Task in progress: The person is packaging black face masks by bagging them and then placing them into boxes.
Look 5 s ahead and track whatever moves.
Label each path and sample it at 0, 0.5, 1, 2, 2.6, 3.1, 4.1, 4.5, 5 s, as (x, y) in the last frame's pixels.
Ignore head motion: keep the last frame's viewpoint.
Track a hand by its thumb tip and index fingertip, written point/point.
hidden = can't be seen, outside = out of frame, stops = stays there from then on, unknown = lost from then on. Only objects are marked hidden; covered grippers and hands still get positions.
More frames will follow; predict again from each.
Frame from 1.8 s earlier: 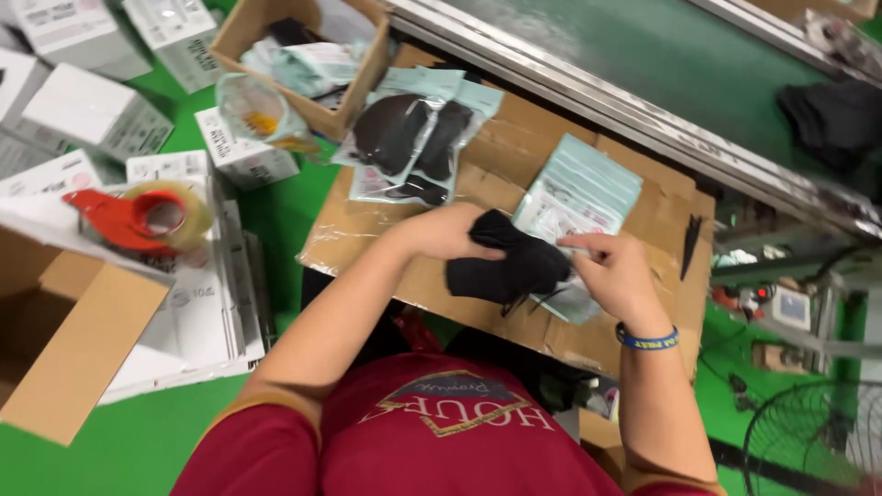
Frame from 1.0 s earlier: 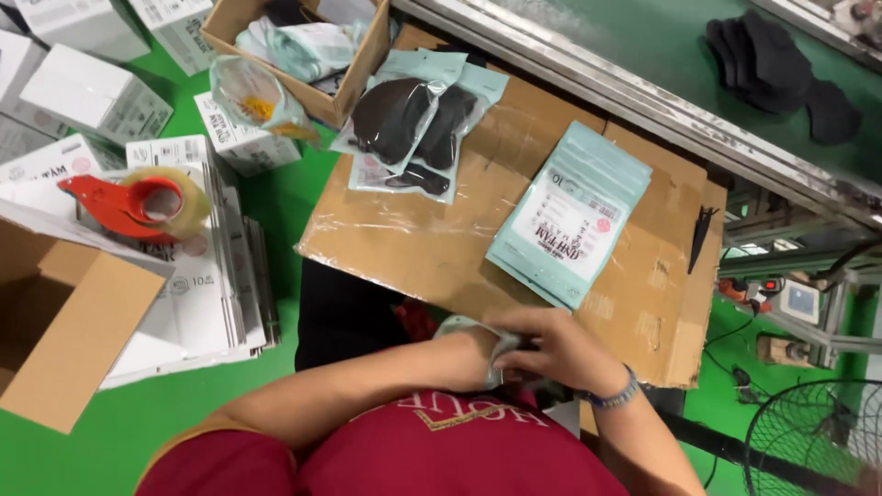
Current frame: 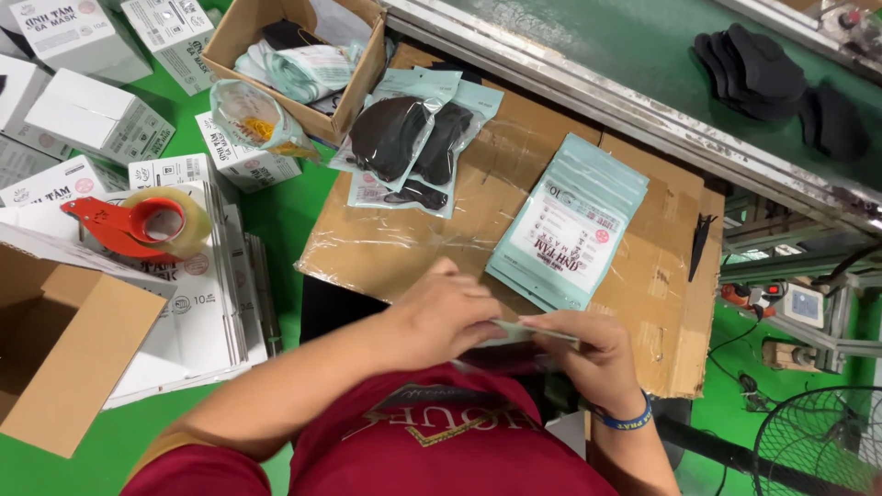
stack of black face masks: (504, 358) (507, 296) hidden hidden hidden hidden hidden hidden hidden
light blue mask pouch: (513, 346) (510, 284) (440, 97) (436, 112) stops
stack of black face masks: (748, 72) (748, 72) (748, 72) (693, 50) (446, 267) (448, 299) (543, 362) (525, 340) (521, 261)
light blue mask pouch: (564, 238) (564, 238) (564, 238) (564, 238) (564, 238) (564, 238) (573, 244) (571, 253) (600, 268)
left hand: (495, 333)/(487, 323) (464, 259)/(442, 248) (457, 116)/(459, 73) (670, 68)/(648, 40) (426, 304)/(430, 233) (435, 310)/(435, 268) (513, 360)/(524, 328) (502, 338)/(514, 320) (513, 274)/(516, 262)
right hand: (536, 334)/(527, 321) (578, 257)/(569, 254) (642, 120)/(676, 91) (729, 84)/(723, 91) (465, 297)/(453, 261) (446, 324)/(445, 279) (564, 295)/(566, 291) (562, 271)/(550, 265) (527, 276)/(539, 237)

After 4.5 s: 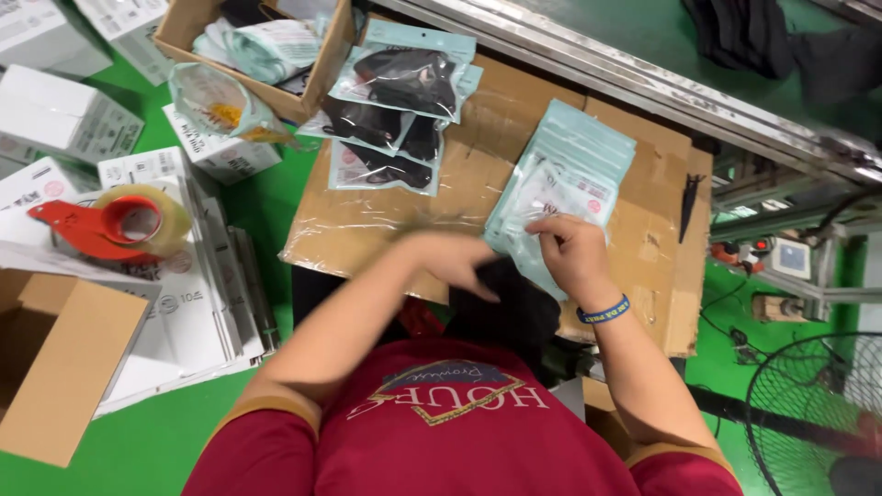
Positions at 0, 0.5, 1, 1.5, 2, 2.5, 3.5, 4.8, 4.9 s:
stack of black face masks: (510, 303) (503, 224) (496, 277) (487, 341) (473, 303) hidden hidden hidden hidden
light blue mask pouch: (554, 214) (581, 225) (464, 336) (492, 319) (471, 293) (415, 59) (405, 136) outside outside
left hand: (488, 303)/(500, 285) (496, 239)/(499, 226) (486, 346)/(499, 337) (471, 308)/(470, 300) (440, 267)/(423, 262) (410, 35)/outside (383, 192)/(316, 97) outside outside
right hand: (545, 232)/(533, 227) (509, 238)/(519, 197) (476, 333)/(475, 292) (507, 299)/(507, 296) (525, 252)/(521, 249) (450, 16)/(464, 17) (436, 191)/(440, 133) (329, 279)/(305, 260) (343, 280)/(325, 260)

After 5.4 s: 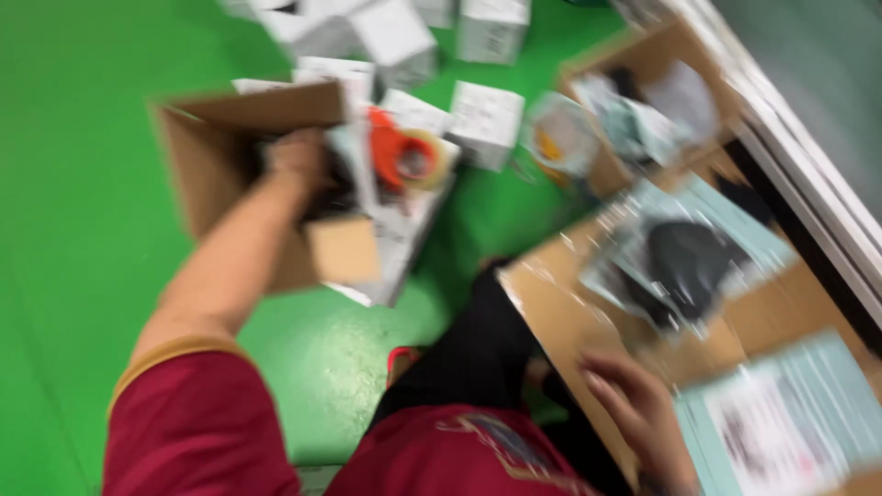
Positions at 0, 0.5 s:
light blue mask pouch: (331, 172) (345, 196)
left hand: (328, 180)/(318, 137) (563, 235)/(552, 213)
right hand: (594, 382)/(588, 360) (747, 290)/(736, 301)

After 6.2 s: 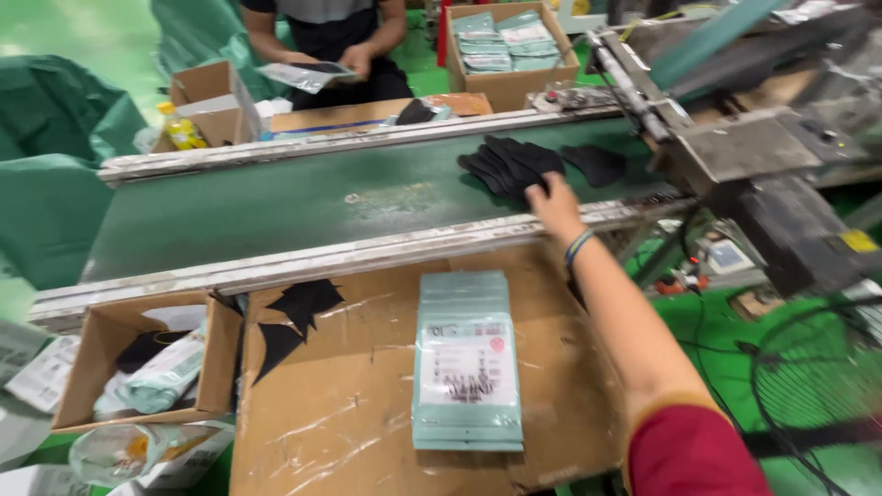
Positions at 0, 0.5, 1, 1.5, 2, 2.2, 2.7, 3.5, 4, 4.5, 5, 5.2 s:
stack of black face masks: (513, 168) (400, 198) (403, 198) (340, 423) outside outside (394, 465) outside outside (388, 449) outside outside
light blue mask pouch: (466, 375) (466, 375) (466, 375) (466, 375) (466, 375) (466, 375) (466, 375) (459, 371) (446, 384) (445, 404) outside outside
right hand: (531, 191)/(545, 176) (424, 213)/(431, 202) (436, 209)/(438, 201) (400, 449)/(369, 400) outside/(331, 475) outside outside/(354, 490) (473, 432)/(468, 421) (448, 429)/(430, 429) (393, 473)/(377, 437) outside outside

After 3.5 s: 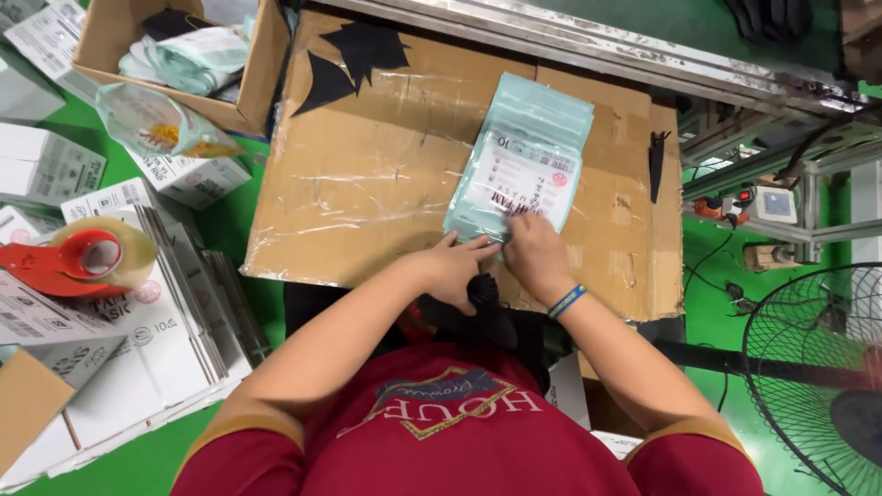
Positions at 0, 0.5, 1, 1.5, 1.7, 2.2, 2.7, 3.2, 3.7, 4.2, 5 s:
stack of black face masks: (471, 309) (464, 266) (444, 215) (463, 311) (470, 351) (453, 328) hidden hidden hidden hidden hidden
light blue mask pouch: (517, 186) (509, 187) (507, 200) (428, 318) (435, 337) (422, 313) (383, 170) (374, 157) stops
stack of black face masks: (772, 17) (772, 17) (772, 17) (772, 17) (772, 17) (772, 17) outside outside (522, 17) (372, 271) (357, 286)
left hand: (469, 317)/(475, 289) (446, 272)/(457, 255) (442, 225)/(439, 207) (448, 342)/(454, 328) (412, 317)/(412, 304) (411, 280)/(409, 270) (427, 117)/(441, 68) outside (495, 63)/outside (379, 300)/(371, 226) (380, 300)/(364, 237)
right hand: (513, 241)/(514, 229) (508, 220)/(490, 213) (453, 230)/(455, 188) (452, 319)/(458, 268) (454, 319)/(449, 299) (472, 276)/(467, 269) (666, 25)/(702, 14) outside (545, 80)/(535, 61) (400, 284)/(398, 248) (381, 307)/(394, 242)

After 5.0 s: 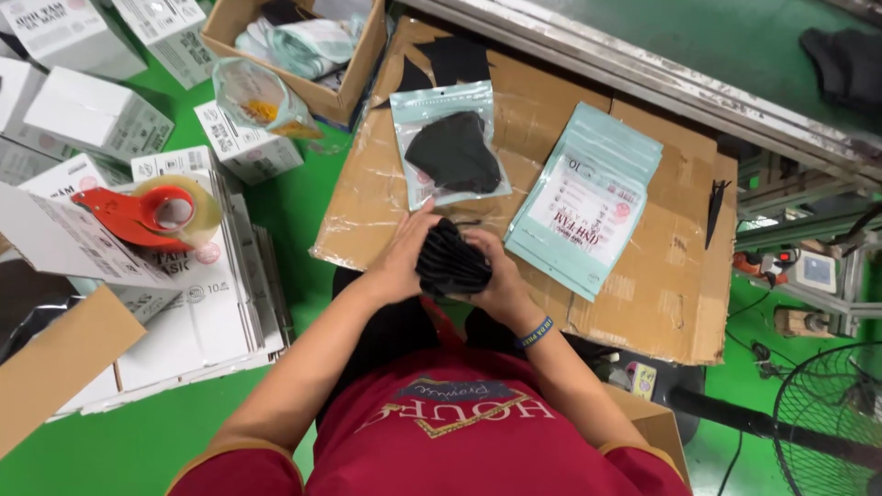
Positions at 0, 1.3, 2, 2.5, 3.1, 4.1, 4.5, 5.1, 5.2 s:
stack of black face masks: (452, 260) (507, 276) (571, 317) (561, 323) (567, 323) (596, 255) (587, 322) (522, 256) (498, 190)
light blue mask pouch: (577, 216) (577, 216) (577, 216) (596, 208) (596, 218) (554, 259) (552, 308) (496, 255) (481, 183)
left hand: (446, 285)/(444, 219) (446, 290)/(455, 244) (523, 323)/(525, 286) (530, 333)/(531, 294) (541, 326)/(548, 293) (534, 285)/(548, 267) (529, 289)/(532, 263) (490, 208)/(487, 202) (480, 143)/(483, 124)
right hand: (446, 292)/(473, 229) (475, 295)/(470, 262) (562, 262)/(567, 245) (587, 257)/(586, 234) (586, 236)/(591, 225) (522, 292)/(518, 263) (554, 291)/(550, 278) (540, 214)/(535, 207) (522, 148)/(516, 141)

